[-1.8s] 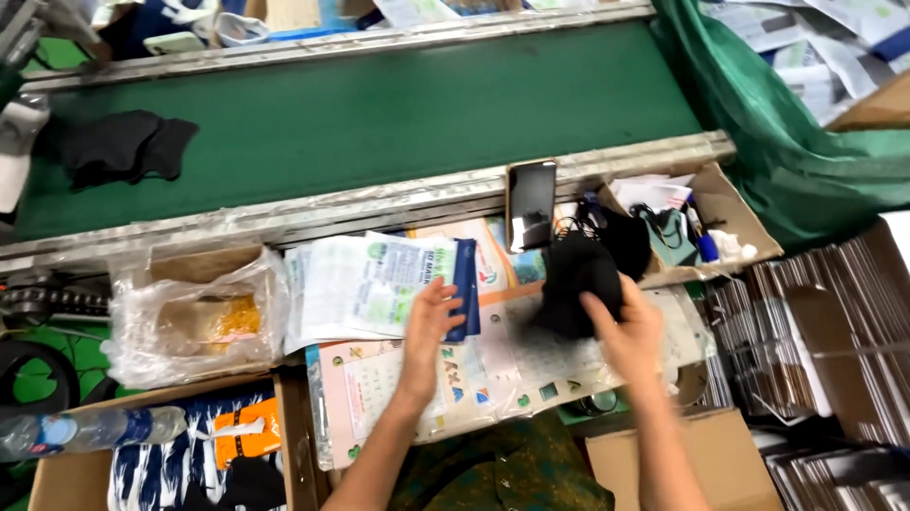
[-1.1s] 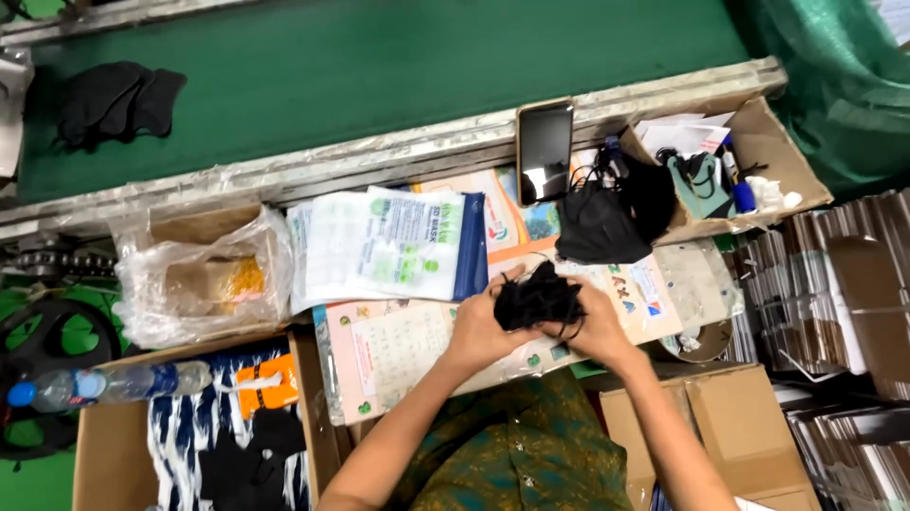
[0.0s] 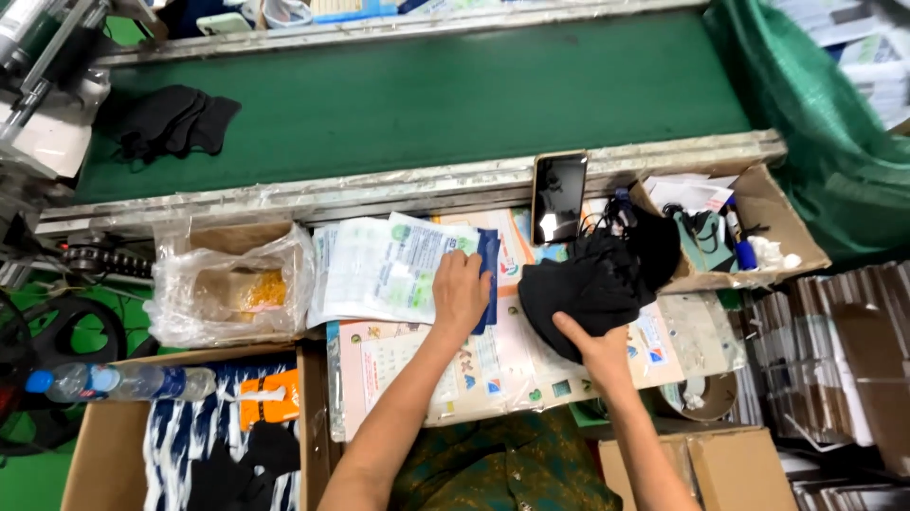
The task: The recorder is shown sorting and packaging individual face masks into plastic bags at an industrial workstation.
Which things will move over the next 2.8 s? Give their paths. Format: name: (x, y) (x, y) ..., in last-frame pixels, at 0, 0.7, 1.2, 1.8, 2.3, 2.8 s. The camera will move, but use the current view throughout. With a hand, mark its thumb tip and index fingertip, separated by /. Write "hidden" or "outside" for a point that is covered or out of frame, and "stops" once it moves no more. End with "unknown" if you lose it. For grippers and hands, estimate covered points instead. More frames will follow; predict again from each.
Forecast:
stack of black face masks: (580, 295) (528, 289) hidden hidden hidden hidden
white and blue plastic mask bag: (434, 267) (491, 290) (530, 338) (552, 340) (569, 360) (571, 372)
left hand: (488, 276)/(479, 265) (504, 275)/(496, 223) (542, 339)/(544, 269) (562, 313)/(562, 305) (569, 329)/(565, 324) (573, 339)/(559, 336)
right hand: (559, 319)/(577, 297) (529, 302)/(530, 268) (547, 326)/(552, 308) (587, 309)/(586, 299) (604, 339)/(594, 322) (600, 341)/(595, 330)

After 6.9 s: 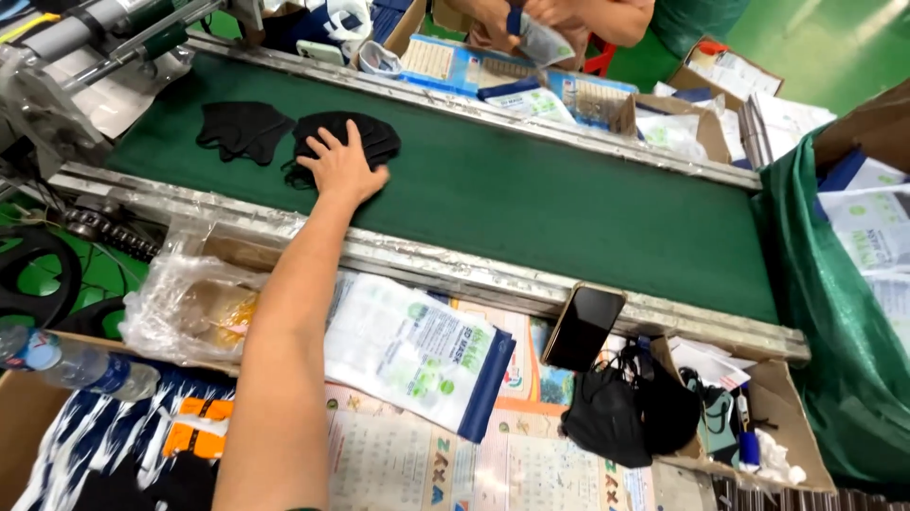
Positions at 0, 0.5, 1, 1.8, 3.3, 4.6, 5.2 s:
stack of black face masks: (348, 142) (495, 294) outside (546, 483) (592, 439) hidden hidden
white and blue plastic mask bag: (444, 362) (444, 362) (444, 362) (444, 362) (472, 381) outside outside
left hand: (376, 171)/(348, 119) (471, 308)/(473, 293) (466, 418)/(498, 369) outside/(536, 448) (521, 410)/(517, 408) outside/(619, 498) (589, 504)/(599, 488)

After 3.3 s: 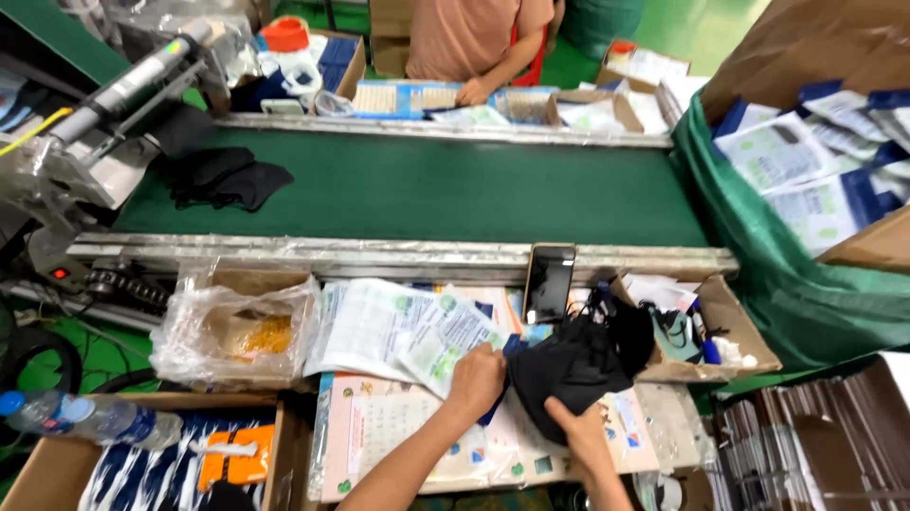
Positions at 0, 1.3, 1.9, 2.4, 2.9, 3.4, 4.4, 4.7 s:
white and blue plastic mask bag: (455, 348) (528, 404) (551, 396) (544, 372) hidden hidden hidden hidden
white and blue plastic mask bag: hidden hidden (529, 426) (529, 426) (529, 426) (480, 373) (448, 324) (441, 326)
left hand: (502, 364)/(499, 364) (556, 425)/(561, 351) (554, 384)/(558, 370) (531, 340)/(532, 336) (565, 461)/(567, 388) (493, 411)/(502, 391) (470, 391)/(480, 346) (477, 379)/(478, 341)
right hand: (548, 400)/(556, 383) (546, 405)/(545, 378) (575, 392)/(583, 369) (592, 373)/(591, 360) (809, 252)/(765, 231) (601, 377)/(590, 369) (486, 364)/(489, 341) (485, 354)/(486, 338)

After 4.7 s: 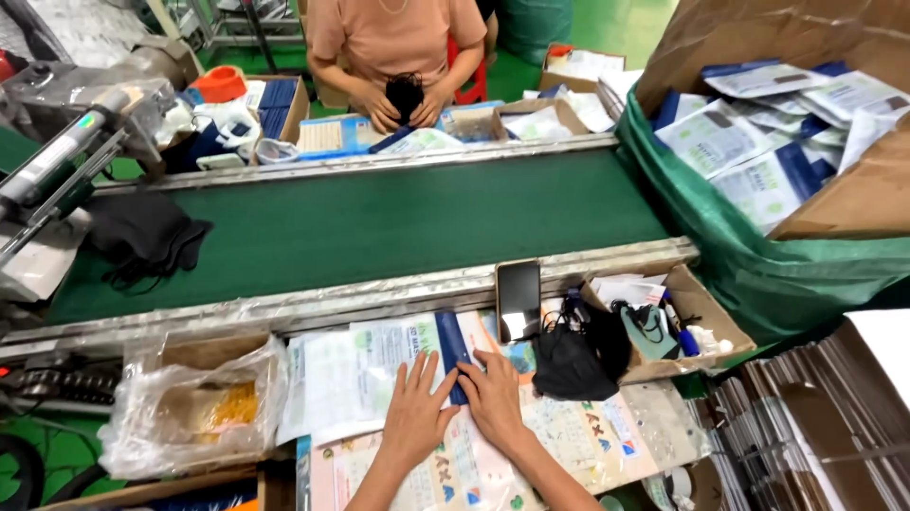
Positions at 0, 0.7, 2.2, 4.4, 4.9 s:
stack of black face masks: (145, 234) (145, 234) (393, 280) (613, 455) (633, 451)
left hand: (458, 409)/(454, 369) (455, 387)/(455, 355) (380, 296)/(383, 284) unknown
right hand: (463, 381)/(462, 363) (487, 363)/(480, 357) (494, 331)/(506, 284) (545, 458)/(545, 419) unknown

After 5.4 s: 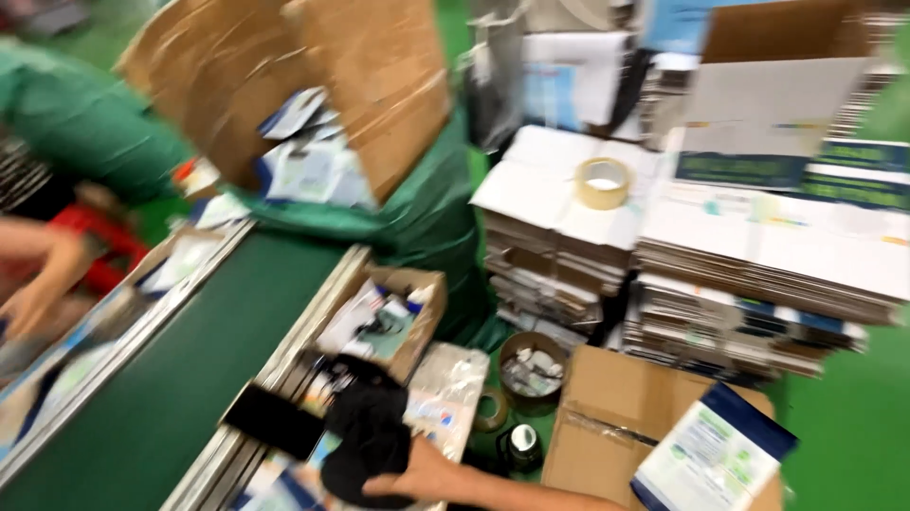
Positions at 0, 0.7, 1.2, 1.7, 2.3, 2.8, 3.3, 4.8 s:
white and blue plastic mask bag: hidden (294, 501) outside outside outside outside outside (184, 146)
stack of black face masks: (367, 447) (372, 441) outside hidden hidden hidden hidden hidden
right hand: (371, 487)/(369, 446) (370, 465)/(370, 432) (369, 508)/(343, 503) outside outside outside outside/(338, 510) (297, 298)/(292, 306)

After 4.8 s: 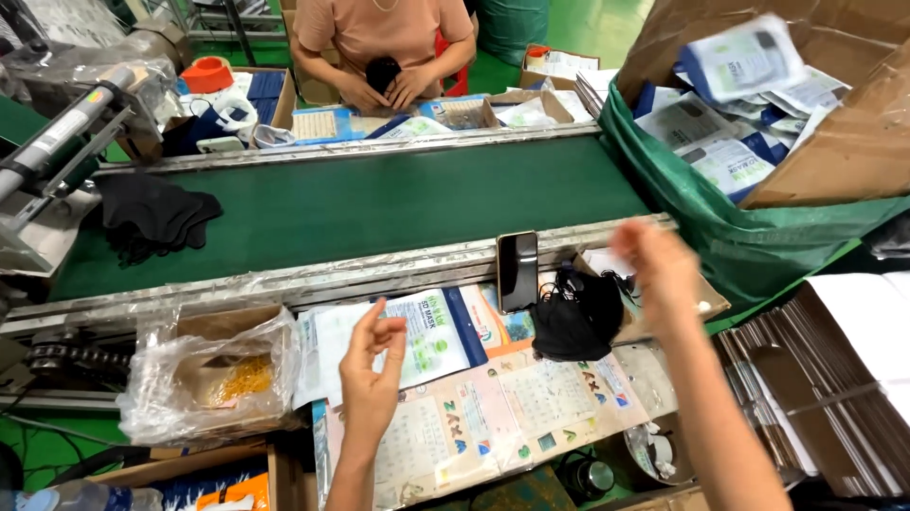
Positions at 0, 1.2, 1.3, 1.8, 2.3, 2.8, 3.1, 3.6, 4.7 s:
stack of black face masks: (156, 213) (156, 213) (156, 213) (281, 203) (503, 320) (580, 316) (510, 343) (518, 393) (536, 375)
left hand: (400, 336)/(385, 301) (352, 240)/(332, 206) (340, 236)/(316, 188) (284, 218)/(275, 199) (474, 335)/(479, 311) (493, 385)/(487, 347) (506, 378)/(497, 367) (522, 428)/(491, 364) (534, 423)/(497, 327)
right hand: (649, 229)/(630, 230) (522, 360)/(512, 370) (520, 360)/(510, 371) (528, 352)/(516, 359) (517, 315)/(507, 282) (578, 335)/(581, 319) (540, 360)/(564, 325) (518, 426)/(522, 388) (535, 413)/(540, 371)

